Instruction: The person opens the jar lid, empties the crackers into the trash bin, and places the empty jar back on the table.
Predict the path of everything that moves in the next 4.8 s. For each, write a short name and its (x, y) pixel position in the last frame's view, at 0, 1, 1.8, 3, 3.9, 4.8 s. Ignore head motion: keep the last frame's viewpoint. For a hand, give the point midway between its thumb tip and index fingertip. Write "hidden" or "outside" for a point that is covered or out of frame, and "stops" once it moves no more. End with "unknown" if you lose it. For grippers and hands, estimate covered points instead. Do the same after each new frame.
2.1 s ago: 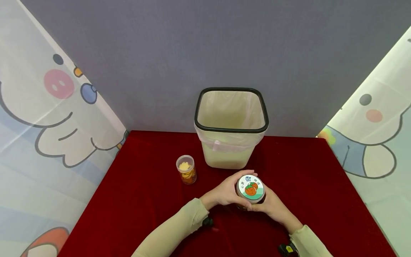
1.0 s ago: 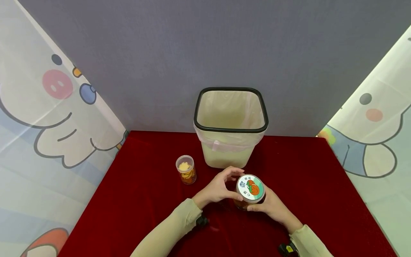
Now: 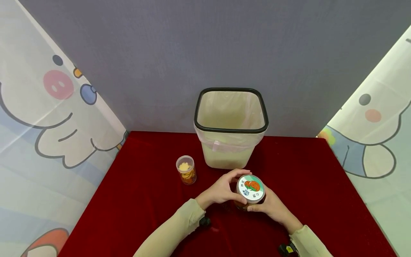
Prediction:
round jar lid with persimmon label: (250, 187) (251, 188) (248, 183) (222, 179) (223, 187) (221, 190)
left hand: (250, 189) (253, 192) (250, 187) (222, 182) (225, 189) (223, 189)

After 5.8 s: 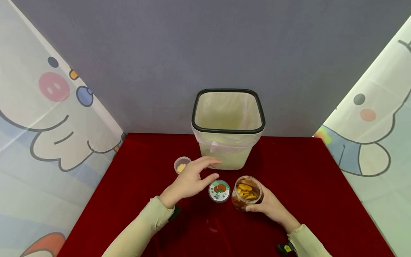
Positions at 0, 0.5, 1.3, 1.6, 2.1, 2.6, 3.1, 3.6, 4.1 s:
clear plastic jar of crackers: (246, 194) (246, 194) (247, 194) (247, 194) (247, 194) (248, 193) (260, 183) (282, 164) (290, 146)
left hand: (220, 171) (200, 145) (200, 123) (201, 119) stops
right hand: (247, 196) (247, 196) (247, 196) (247, 196) (247, 196) (248, 194) (261, 184) (283, 164) (293, 143)

